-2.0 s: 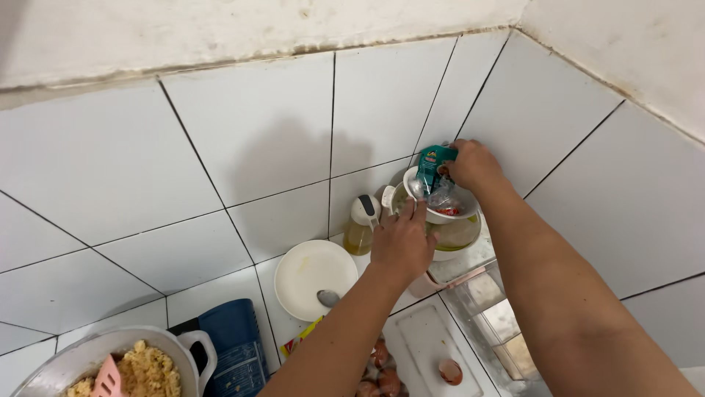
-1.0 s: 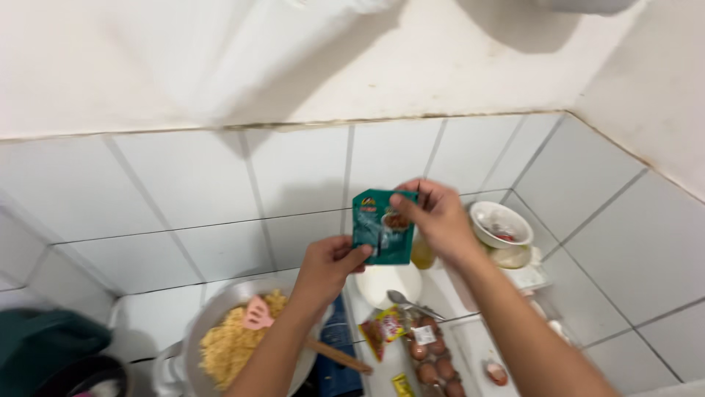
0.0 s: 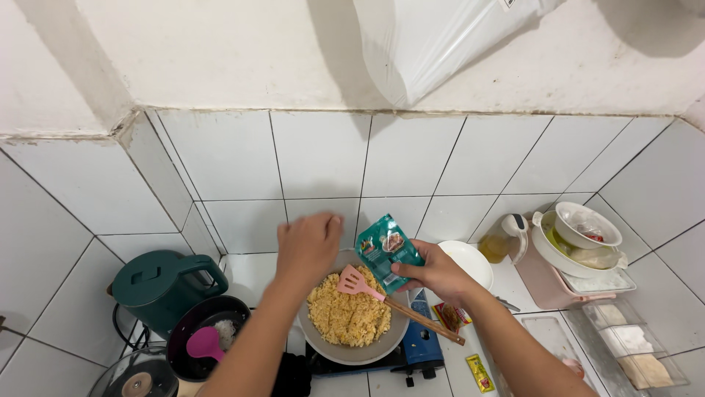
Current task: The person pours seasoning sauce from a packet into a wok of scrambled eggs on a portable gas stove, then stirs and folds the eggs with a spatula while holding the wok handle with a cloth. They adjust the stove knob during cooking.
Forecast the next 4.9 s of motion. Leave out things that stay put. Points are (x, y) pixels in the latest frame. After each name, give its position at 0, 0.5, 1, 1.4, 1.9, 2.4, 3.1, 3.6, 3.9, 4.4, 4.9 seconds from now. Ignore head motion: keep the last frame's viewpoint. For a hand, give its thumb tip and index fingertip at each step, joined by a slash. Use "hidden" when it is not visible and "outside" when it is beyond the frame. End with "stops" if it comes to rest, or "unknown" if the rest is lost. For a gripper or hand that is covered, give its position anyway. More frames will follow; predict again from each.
teal sauce packet: (388, 253) (372, 282) (365, 263) (356, 259) (353, 259) (353, 257) (354, 258) (346, 259) (345, 263) (344, 270) (365, 266)
pink spatula with wooden handle: (397, 305) (397, 305) (388, 308) (398, 301) (415, 301) (408, 306) (407, 307) (453, 282) (510, 288) (494, 293) (504, 297)
left hand: (336, 222)/(340, 227) (371, 265)/(377, 254) (357, 254)/(363, 249) (353, 251)/(359, 245) (348, 251)/(356, 245) (348, 250)/(354, 244) (352, 251)/(356, 245) (341, 254)/(347, 245) (344, 256)/(348, 248) (338, 264)/(342, 258) (361, 261)/(361, 257)
right hand: (392, 266)/(388, 251) (377, 291)/(372, 274) (417, 328)/(436, 308) (433, 330)/(431, 317) (448, 331)/(446, 316) (442, 331)/(439, 314) (434, 334)/(437, 317) (480, 322)/(480, 310) (530, 307)/(532, 298) (510, 309)/(509, 299) (406, 291)/(408, 251)

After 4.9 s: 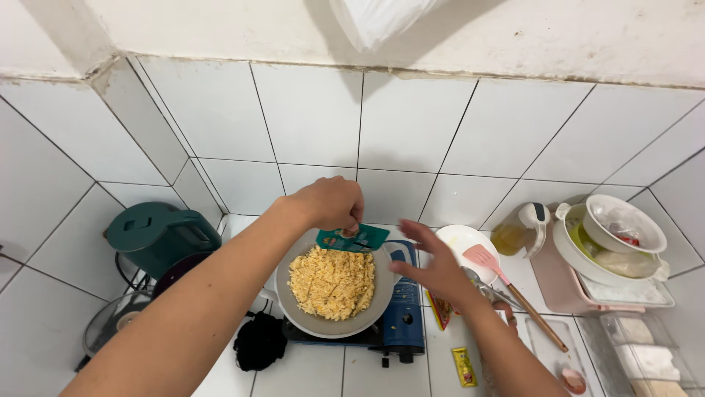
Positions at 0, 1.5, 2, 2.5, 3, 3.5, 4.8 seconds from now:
teal sauce packet: (352, 237) (338, 246) (324, 244) (319, 236) (327, 231) (331, 251) (347, 233)
left hand: (348, 231)/(350, 227) (320, 241)/(321, 233) (304, 240)/(307, 232) (298, 232)/(301, 223) (306, 227)/(310, 219) (309, 249)/(313, 241) (325, 232)/(327, 227)
right hand: (396, 268)/(405, 227) (349, 262)/(350, 246) (333, 259)/(340, 249) (327, 249)/(334, 240) (335, 245)/(342, 236) (340, 266)/(344, 256) (355, 246)/(362, 239)

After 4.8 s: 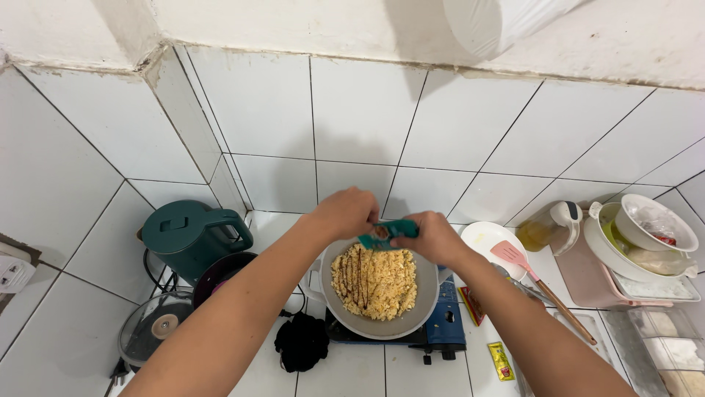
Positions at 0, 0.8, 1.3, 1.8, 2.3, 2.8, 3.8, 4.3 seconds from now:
teal sauce packet: (387, 233) (400, 245) (404, 239) (412, 230) (414, 260) (424, 224) (428, 250) (389, 229)
left hand: (366, 231)/(368, 226) (379, 245)/(380, 237) (383, 238)/(384, 233) (392, 225)/(392, 221) (395, 257)/(395, 248) (403, 220)/(401, 217) (409, 249)/(408, 242) (369, 227)/(368, 221)
right hand: (395, 246)/(400, 238) (408, 257)/(410, 249) (413, 252)/(417, 245) (419, 242)/(423, 235) (423, 272)/(427, 262) (430, 235)/(433, 230) (439, 260)/(443, 251) (396, 239)/(399, 230)

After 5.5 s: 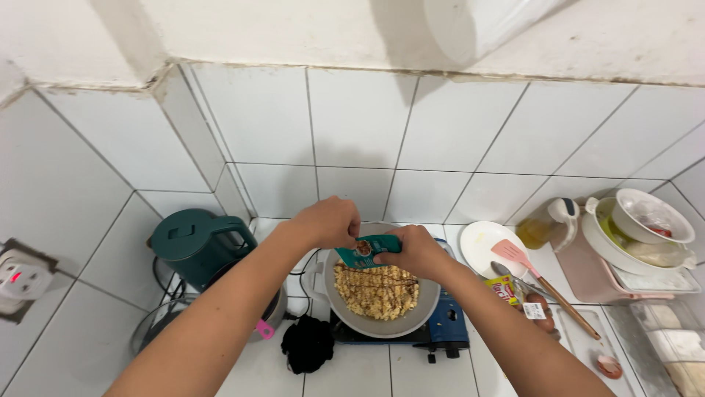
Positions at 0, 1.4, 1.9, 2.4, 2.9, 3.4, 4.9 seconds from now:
teal sauce packet: (369, 250) (404, 232) (397, 229) (402, 249) (498, 241) (692, 190) (657, 204)
left hand: (350, 247)/(349, 239) (384, 217)/(379, 211) (393, 227)/(389, 223) (398, 242)/(390, 236) (509, 216)/(503, 211) (681, 166)/(682, 171) (566, 217)/(557, 214)
right hand: (379, 263)/(381, 252) (404, 240)/(402, 230) (414, 236)/(410, 209) (407, 243)/(408, 234) (512, 230)/(512, 226) outside (567, 252)/(569, 249)

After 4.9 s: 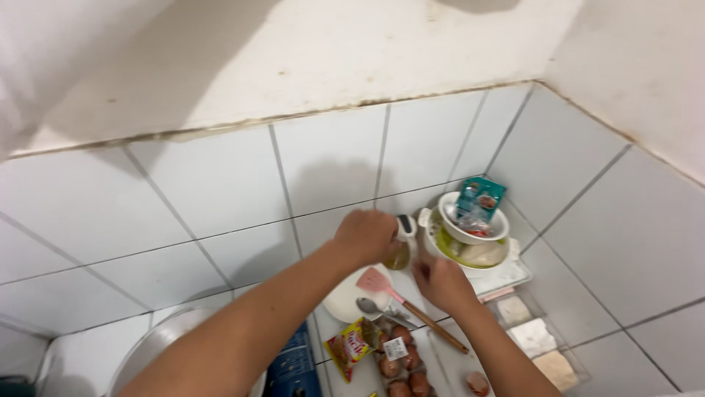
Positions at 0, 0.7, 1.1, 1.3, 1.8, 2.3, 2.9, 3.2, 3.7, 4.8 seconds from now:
pink spatula with wooden handle: (409, 307) (407, 290) (293, 358) (225, 383) (227, 384) (236, 378) outside outside outside outside
left hand: (393, 240)/(387, 238) (264, 262)/(259, 246) outside outside outside outside outside outside/(101, 387) outside outside
right hand: (415, 270)/(418, 265) (430, 306)/(428, 294) (334, 383)/(337, 363) outside/(265, 395) outside outside/(281, 385) outside outside outside outside

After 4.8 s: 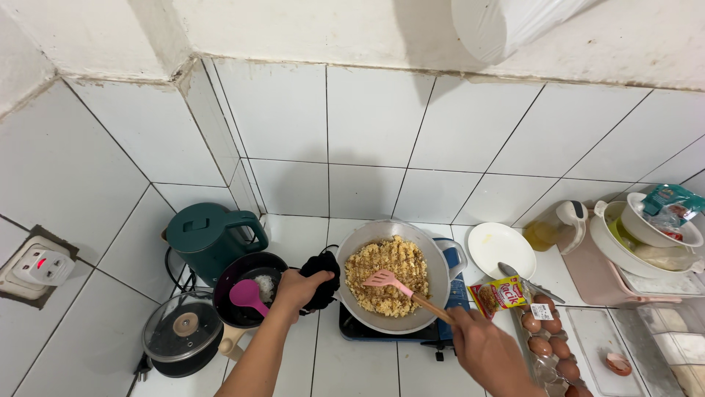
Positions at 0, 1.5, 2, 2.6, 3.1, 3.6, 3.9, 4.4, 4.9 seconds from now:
pink spatula with wooden handle: (418, 298) (458, 245) (429, 275) (443, 298) (429, 282) (426, 315) (407, 301) (432, 291) (382, 292)
right hand: (455, 328)/(453, 312) (499, 251)/(499, 242) (454, 271)/(467, 272) (471, 295)/(478, 282) (454, 288)/(472, 302) (468, 343)/(454, 314) (444, 324)/(443, 320) (467, 297)/(468, 296) (417, 317)/(416, 308)

